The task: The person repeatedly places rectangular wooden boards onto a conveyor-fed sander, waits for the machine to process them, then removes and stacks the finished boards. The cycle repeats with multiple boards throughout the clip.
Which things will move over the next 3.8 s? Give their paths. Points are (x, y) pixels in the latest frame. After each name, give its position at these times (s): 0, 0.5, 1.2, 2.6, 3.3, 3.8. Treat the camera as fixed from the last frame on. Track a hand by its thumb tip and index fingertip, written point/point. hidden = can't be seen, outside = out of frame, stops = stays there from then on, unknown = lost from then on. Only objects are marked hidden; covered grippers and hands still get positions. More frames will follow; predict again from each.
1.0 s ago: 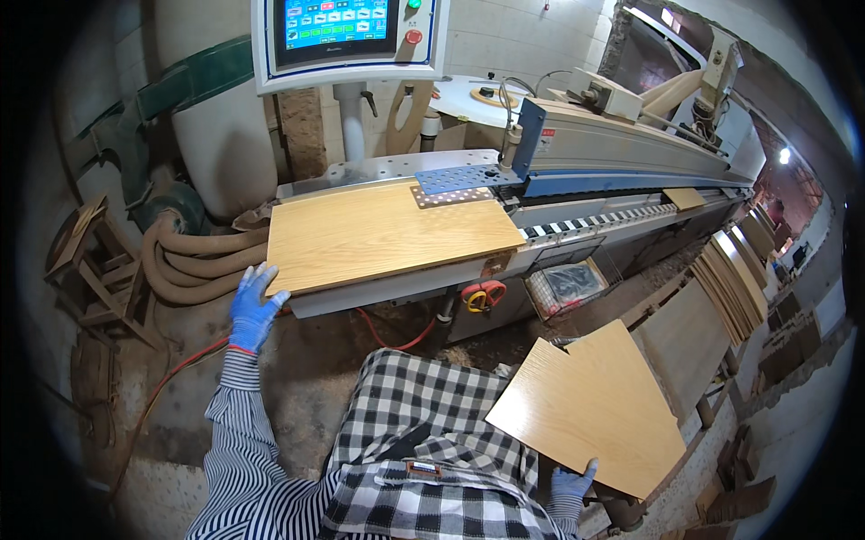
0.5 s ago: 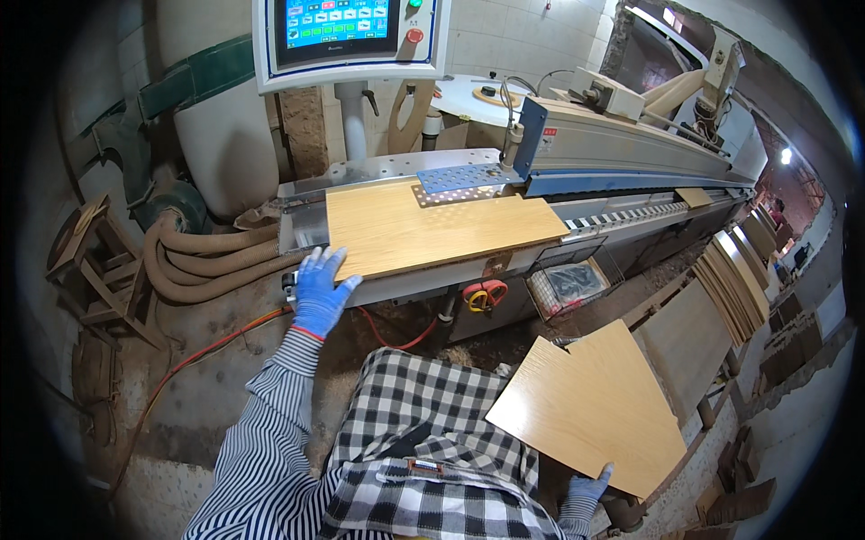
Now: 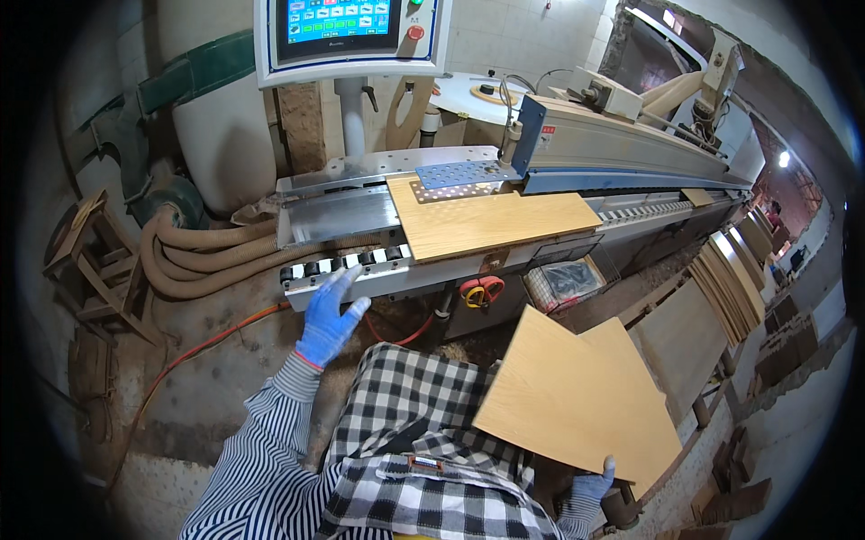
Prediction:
rectangular light wooden board: (570, 404) (443, 287) (389, 229) hidden (389, 231) (390, 230)
rectangular light wooden board: (624, 359) (624, 359) (624, 359) (598, 408) (570, 422) (571, 423)
left hand: (367, 305)/(355, 268) (352, 373)/(326, 320) (309, 289)/(286, 260) unknown
right hand: (610, 458)/(601, 442) (499, 343)/(492, 336) (530, 347)/(539, 328) (575, 436)/(561, 435) (570, 456)/(556, 450) (582, 461)/(568, 455)

